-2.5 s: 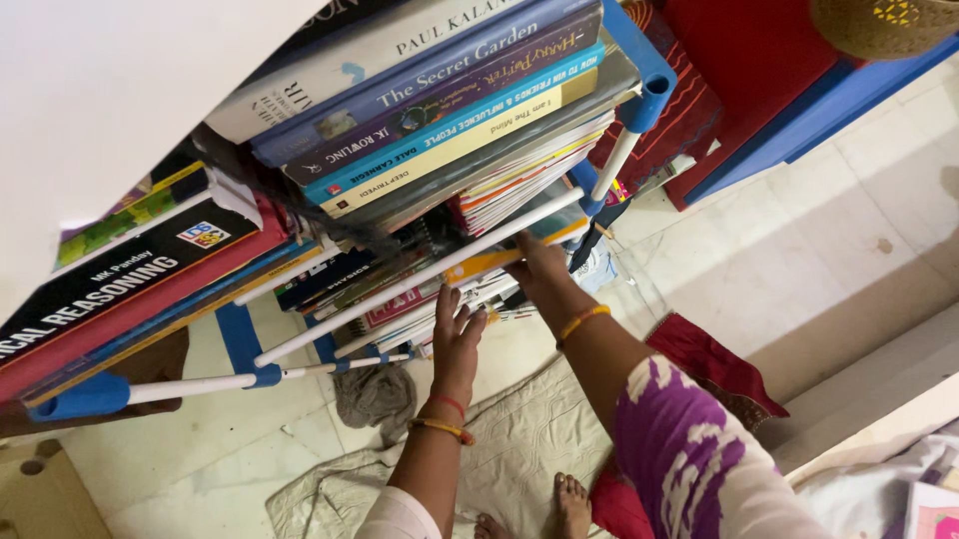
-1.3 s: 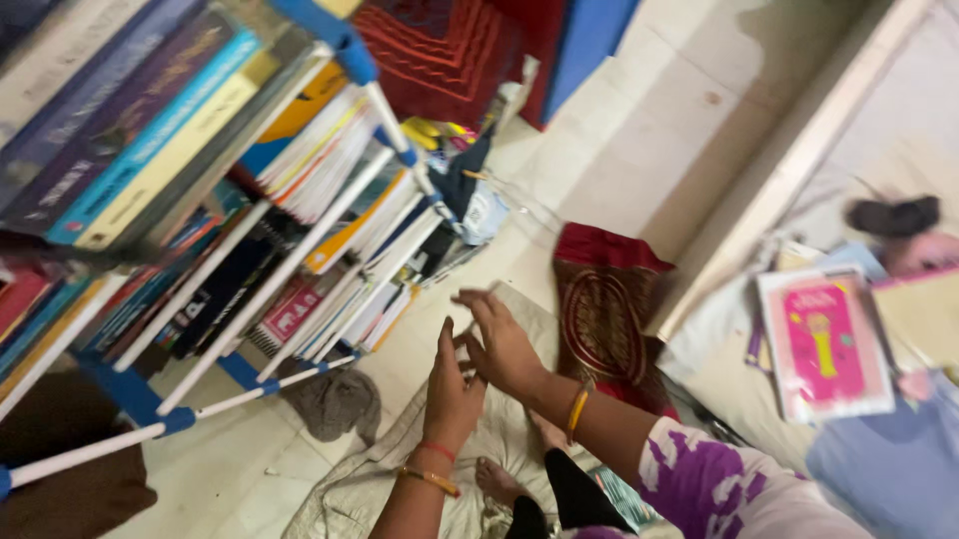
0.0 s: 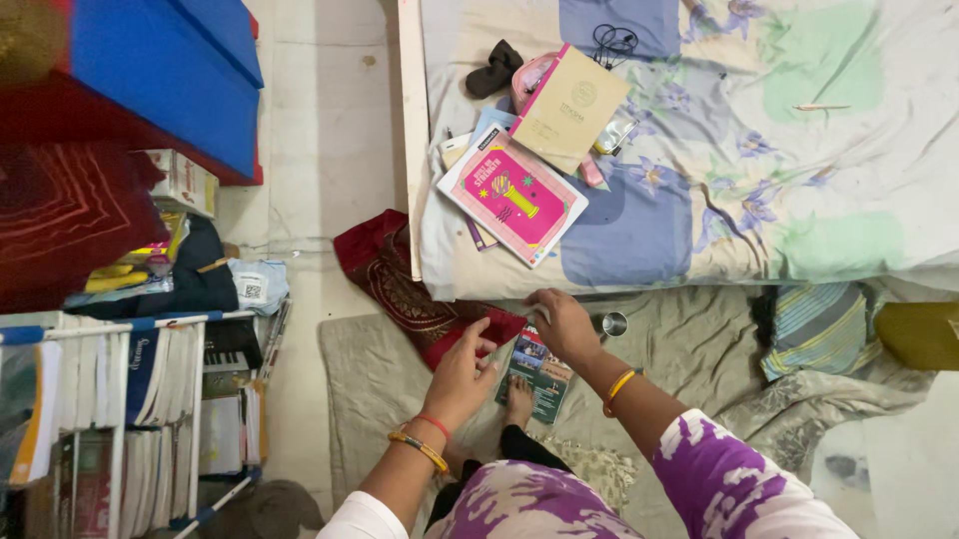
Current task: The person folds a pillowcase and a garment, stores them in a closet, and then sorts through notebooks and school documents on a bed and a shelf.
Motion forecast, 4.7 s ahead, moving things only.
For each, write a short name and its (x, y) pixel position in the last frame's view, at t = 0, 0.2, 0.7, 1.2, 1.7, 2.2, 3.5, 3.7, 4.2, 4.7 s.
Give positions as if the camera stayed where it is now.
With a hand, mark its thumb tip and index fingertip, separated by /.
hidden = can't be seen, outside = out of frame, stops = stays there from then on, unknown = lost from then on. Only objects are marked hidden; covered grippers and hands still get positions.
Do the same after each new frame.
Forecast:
pink Classmate notebook: (511, 195) (511, 195) (511, 195) (511, 195) (503, 163) (496, 165) (449, 272) (440, 289) (375, 292) (374, 267)
purple Social Science book: (479, 235) (479, 235) (479, 235) (479, 235) (562, 191) (557, 194) (564, 326) (555, 328) (478, 262) (496, 236)
light blue syllabus booklet: (491, 124) (491, 124) (491, 124) (491, 124) (491, 124) (533, 127) (552, 190) (542, 207) (543, 233) (455, 195)
left hand: (494, 367)/(486, 319) (503, 348)/(497, 307) (487, 303)/(484, 281) (484, 253)/(477, 239) (495, 235)/(487, 231) (495, 222)/(492, 223) (422, 295)/(422, 273) (412, 302)/(413, 282) (367, 306)/(368, 283) (362, 287)/(366, 267)
right hand: (535, 315)/(531, 302) (556, 289)/(556, 272) (550, 271)/(555, 259) (542, 249)/(566, 244) (513, 240)/(515, 247) (525, 233)/(514, 241) (567, 236)/(562, 226) (578, 240)/(578, 234) (573, 253)/(575, 250) (495, 241)/(483, 243)

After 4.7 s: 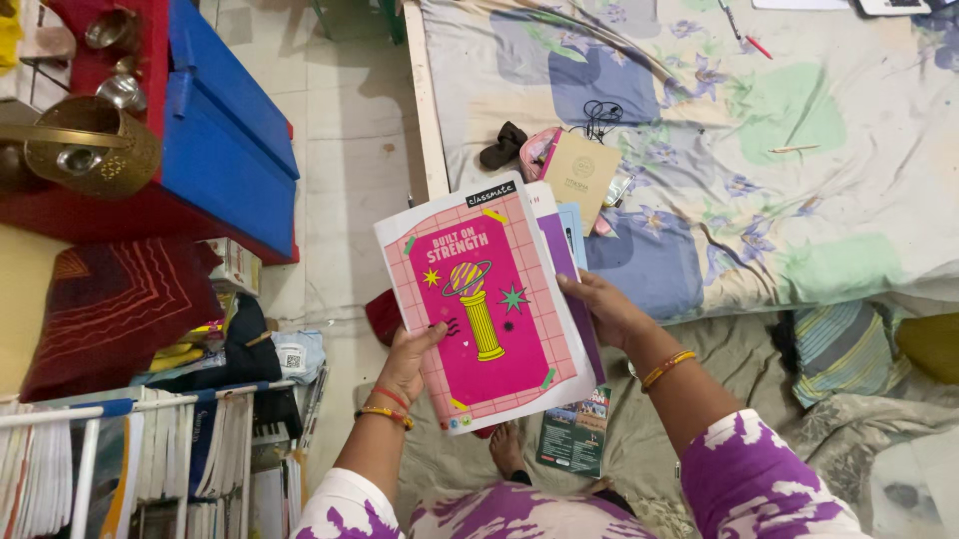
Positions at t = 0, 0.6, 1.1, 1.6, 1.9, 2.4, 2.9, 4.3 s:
pink Classmate notebook: (477, 304) (477, 273) (500, 268) (512, 288) (518, 292) (478, 287) (473, 268) hidden
purple Social Science book: (563, 269) (608, 278) (616, 278) (591, 232) (599, 257) (606, 300) (586, 300) (472, 480)
light blue syllabus booklet: (572, 237) hidden hidden hidden hidden (534, 256) stops
tan school folder with pink spine: hidden (570, 241) (590, 241) (577, 207) (564, 215) (544, 228) (524, 240) (524, 240)
left hand: (443, 324)/(442, 305) (427, 280)/(445, 270) (451, 267)/(469, 264) (475, 294)/(498, 294) (473, 297)/(484, 297) (464, 280)/(459, 277) (462, 270)/(458, 266) (459, 429)/(444, 378)
right hand: (563, 274)/(547, 276) (617, 266)/(606, 264) (622, 273)/(615, 263) (602, 271)/(598, 261) (627, 270)/(630, 259) (642, 312)/(650, 307) (634, 314)/(629, 305) (512, 288)/(512, 292)

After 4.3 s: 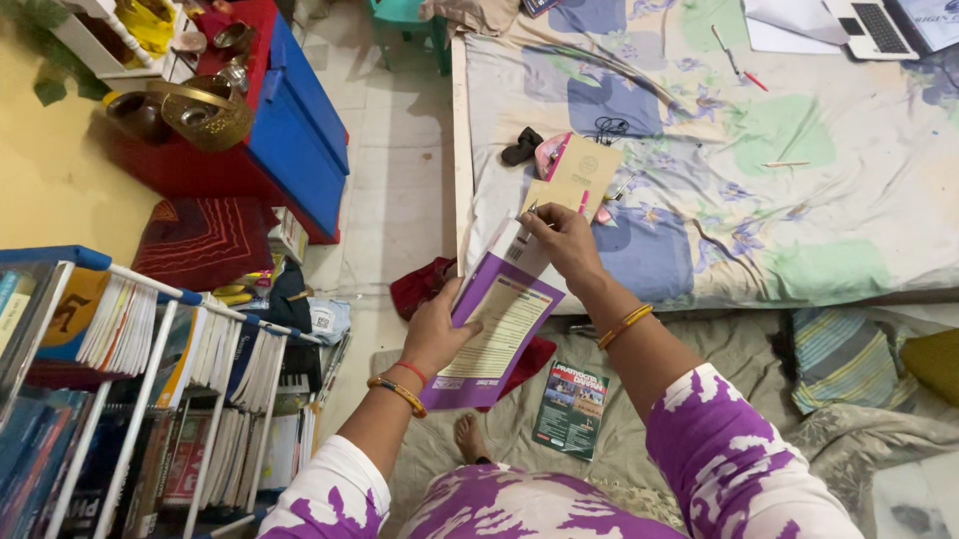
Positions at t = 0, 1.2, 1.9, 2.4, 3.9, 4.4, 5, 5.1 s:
pink Classmate notebook: hidden (397, 384) (382, 298) hidden (142, 341) (142, 297) (192, 300) (192, 298)
purple Social Science book: (491, 322) (416, 280) (356, 214) (280, 243) hidden hidden hidden hidden
left hand: (481, 326)/(469, 284) (373, 273)/(368, 259) (323, 256)/(300, 232) (271, 305)/(250, 298) (131, 397)/(113, 394) (138, 356)/(142, 352) (217, 353)/(216, 356) (213, 350)/(218, 353)
right hand: (526, 215)/(526, 224) (496, 230)/(465, 251) (385, 183)/(398, 178) (299, 222)/(287, 211) (155, 302)/(155, 292) (172, 268)/(168, 261) (202, 267)/(199, 264) (205, 268)/(202, 265)

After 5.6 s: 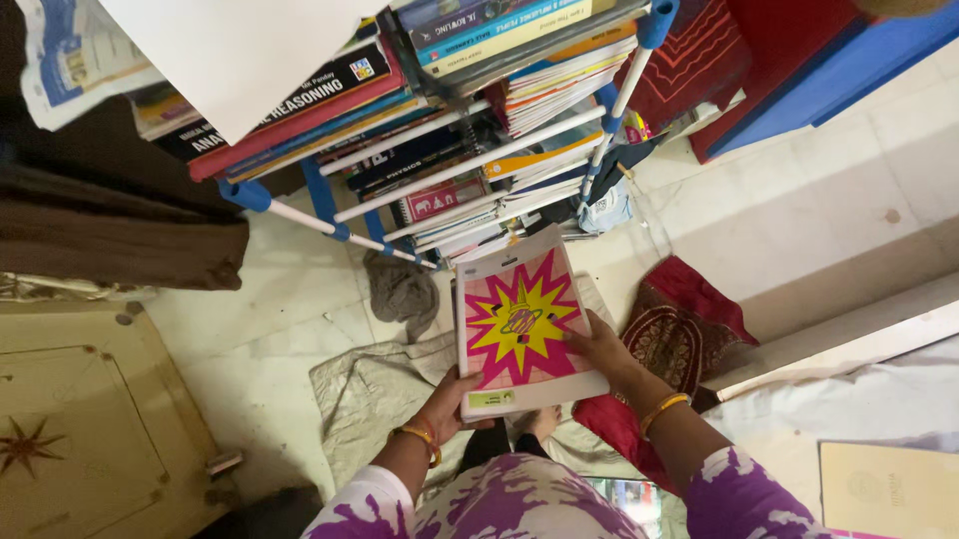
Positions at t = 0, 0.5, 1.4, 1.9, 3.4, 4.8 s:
pink Classmate notebook: (524, 323) (491, 305) (376, 259) (343, 205) (318, 175) (357, 205)
left hand: (481, 373)/(482, 363) (457, 356)/(451, 344) (354, 316)/(350, 298) (341, 268)/(335, 254) (359, 191)/(359, 188) (488, 284)/(488, 274)
right hand: (563, 334)/(562, 315) (528, 320)/(532, 300) (422, 290)/(433, 259) (409, 217)/(415, 194) (386, 203)/(399, 185) (497, 326)/(503, 305)

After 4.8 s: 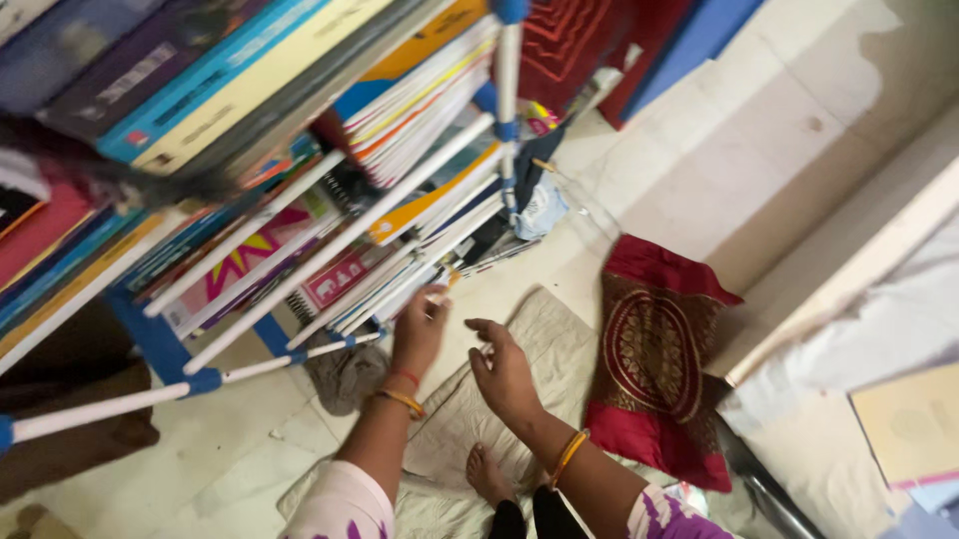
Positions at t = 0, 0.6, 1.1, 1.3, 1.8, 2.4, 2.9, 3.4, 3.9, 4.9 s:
tan school folder with pink spine: (914, 425) (914, 425) (914, 425) (914, 425) (914, 425) (890, 460) (938, 488) (902, 468) outside outside
left hand: (449, 304)/(445, 292) outside outside outside (835, 502)/(853, 455) (831, 505)/(860, 444) (840, 499)/(865, 447) (840, 496)/(866, 445) (836, 491)/(859, 439) (866, 472)/(849, 442)
right hand: (472, 353)/(471, 324) outside outside outside outside outside outside outside/(941, 525) outside outside

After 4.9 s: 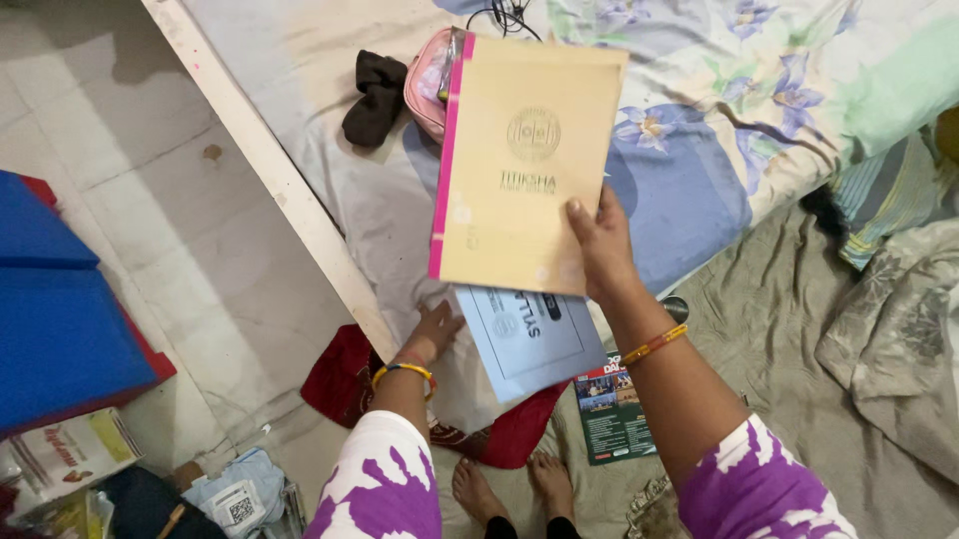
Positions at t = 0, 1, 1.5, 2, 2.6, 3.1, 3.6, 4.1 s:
light blue syllabus booklet: (532, 329) (574, 453) (600, 400) (290, 372) outside outside outside outside
tan school folder with pink spine: (526, 168) (373, 451) outside outside outside outside outside hidden
tan school folder with pink spine: (539, 49) (161, 503) outside outside outside hidden hidden hidden
left hand: (462, 314)/(445, 297) outside/(313, 524) outside outside outside outside unknown
right hand: (571, 201)/(573, 181) outside outside outside outside outside outside unknown

